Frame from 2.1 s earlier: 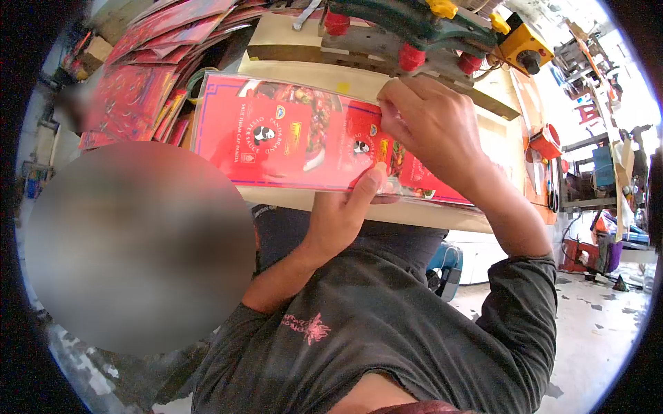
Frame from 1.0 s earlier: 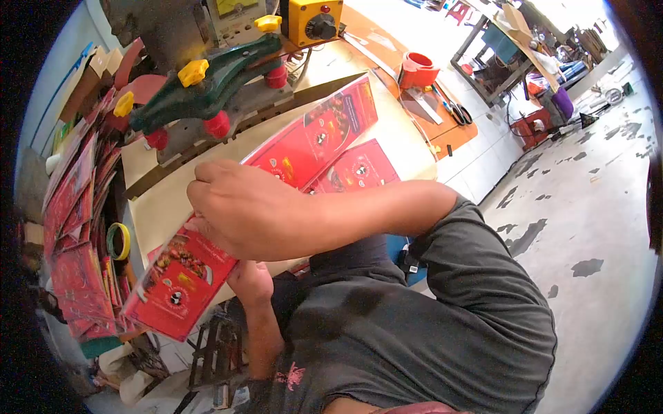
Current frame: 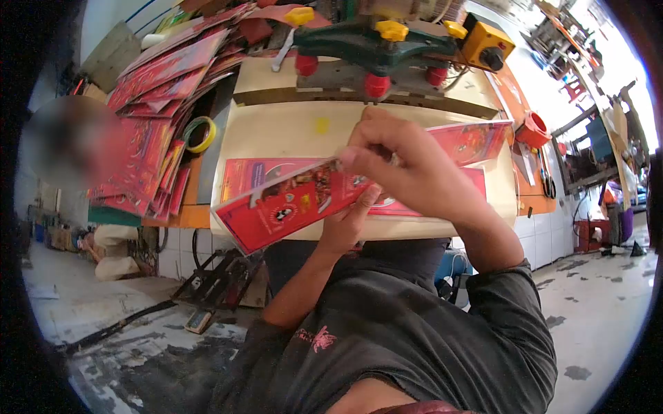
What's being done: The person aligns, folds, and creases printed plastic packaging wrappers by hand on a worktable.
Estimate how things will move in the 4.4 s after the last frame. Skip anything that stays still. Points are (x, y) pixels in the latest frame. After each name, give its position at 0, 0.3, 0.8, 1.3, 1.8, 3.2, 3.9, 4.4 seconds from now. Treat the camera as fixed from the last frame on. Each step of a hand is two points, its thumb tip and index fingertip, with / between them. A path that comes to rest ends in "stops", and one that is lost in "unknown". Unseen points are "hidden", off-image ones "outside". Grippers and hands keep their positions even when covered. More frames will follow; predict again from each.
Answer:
long red printed plastic wrapper: (357, 178) (356, 177) (358, 174) (372, 173) (368, 169) stops
left hand: (373, 194)/(373, 173) (377, 194)/(380, 175) (376, 186)/(377, 167) (377, 190)/(377, 169) (376, 192)/(374, 168) (373, 202)/(366, 169) (373, 205)/(364, 167) (370, 209)/(360, 169)
right hand: (346, 164)/(359, 161) (349, 168)/(366, 164) (344, 174)/(360, 175) (314, 200)/(323, 180) (307, 187)/(312, 177) (285, 205)/(287, 200) (267, 202)/(270, 194) (298, 222)/(265, 224)

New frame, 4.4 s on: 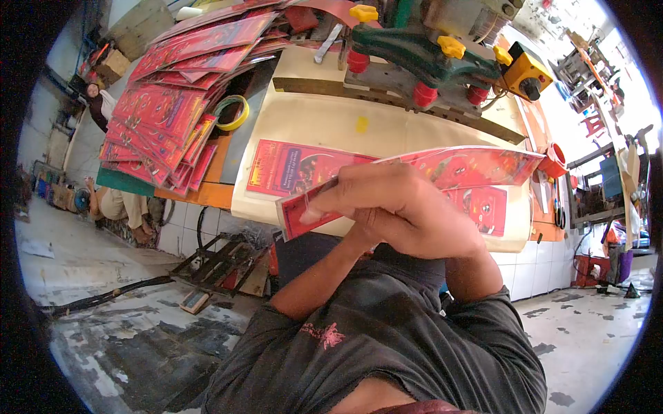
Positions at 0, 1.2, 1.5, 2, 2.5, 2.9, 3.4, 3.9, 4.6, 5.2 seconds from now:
long red printed plastic wrapper: (416, 173) (438, 169) (450, 156) (403, 158) (311, 166) (303, 150) (322, 151) (339, 199) (198, 62) hidden
left hand: (406, 213)/(399, 173) (329, 195)/(316, 160) (340, 190)/(324, 159) (279, 177)/(278, 144) (140, 186)/(140, 168) (155, 176)/(155, 163) (172, 174)/(171, 164) (191, 185)/(200, 172) (144, 71)/(141, 59) (234, 92)/(234, 82)
right hand: (353, 215)/(320, 212) (340, 181)/(348, 185) (364, 180)/(365, 193) (443, 189)/(447, 188) (601, 183)/(602, 187) (615, 174)/(608, 181) (587, 173)/(567, 170) (502, 205)/(491, 199) (428, 239)/(416, 239) (509, 209)/(506, 209)

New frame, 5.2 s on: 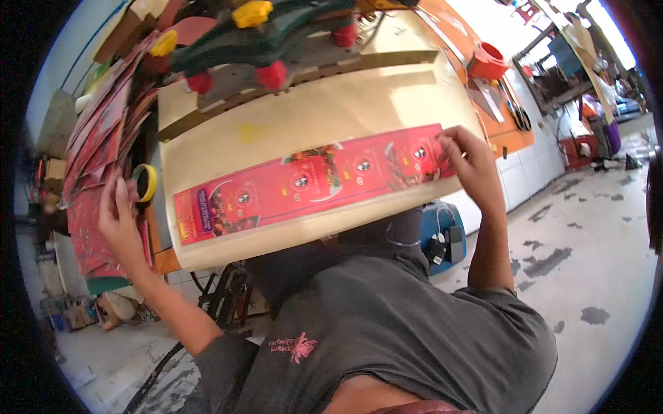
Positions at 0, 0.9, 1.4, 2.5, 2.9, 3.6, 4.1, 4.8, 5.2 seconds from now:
long red printed plastic wrapper: (311, 179) (306, 180) (302, 163) (298, 168) (295, 170) (298, 160) (303, 158) (302, 155) (294, 119)
left hand: (118, 184)/(117, 172) (173, 225)/(171, 222) (162, 235)/(161, 225) (156, 228)/(151, 213) (153, 212)/(156, 196) (153, 189)/(157, 180) (161, 197)/(155, 180) (164, 200)/(159, 186) (175, 165)/(173, 152)
right hand: (444, 143)/(442, 144) (449, 141)/(446, 144) (461, 119)/(453, 112) (460, 121)/(450, 110) (459, 117)/(449, 113) (457, 119)/(449, 108) (453, 118)/(446, 119) (448, 120)/(445, 111) (426, 86)/(424, 75)

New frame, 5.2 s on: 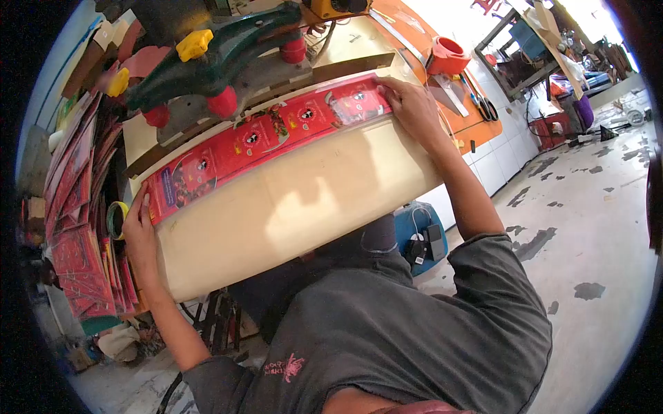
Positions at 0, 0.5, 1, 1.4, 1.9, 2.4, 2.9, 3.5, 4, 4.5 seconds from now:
long red printed plastic wrapper: (254, 140) (253, 137) (248, 143) (240, 143) (238, 142) (237, 142) (241, 142) (249, 139) stops

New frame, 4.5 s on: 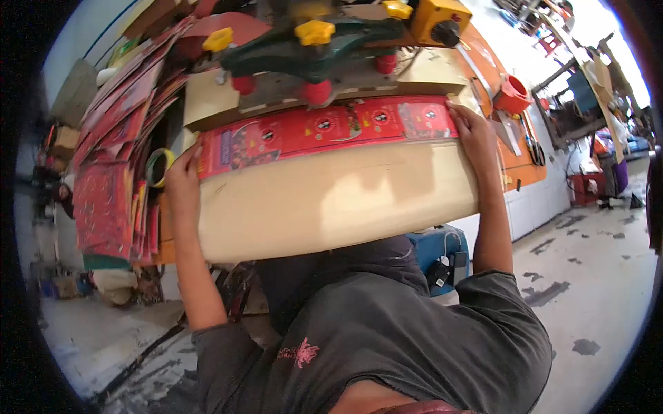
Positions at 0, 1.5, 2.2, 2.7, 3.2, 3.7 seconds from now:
left hand: (197, 151)/(196, 143) (197, 170)/(196, 160) stops
right hand: (454, 113)/(454, 106) (459, 130)/(456, 119) (459, 129)/(455, 119) (460, 130)/(457, 121) (459, 130)/(456, 119) (467, 128)/(468, 116)

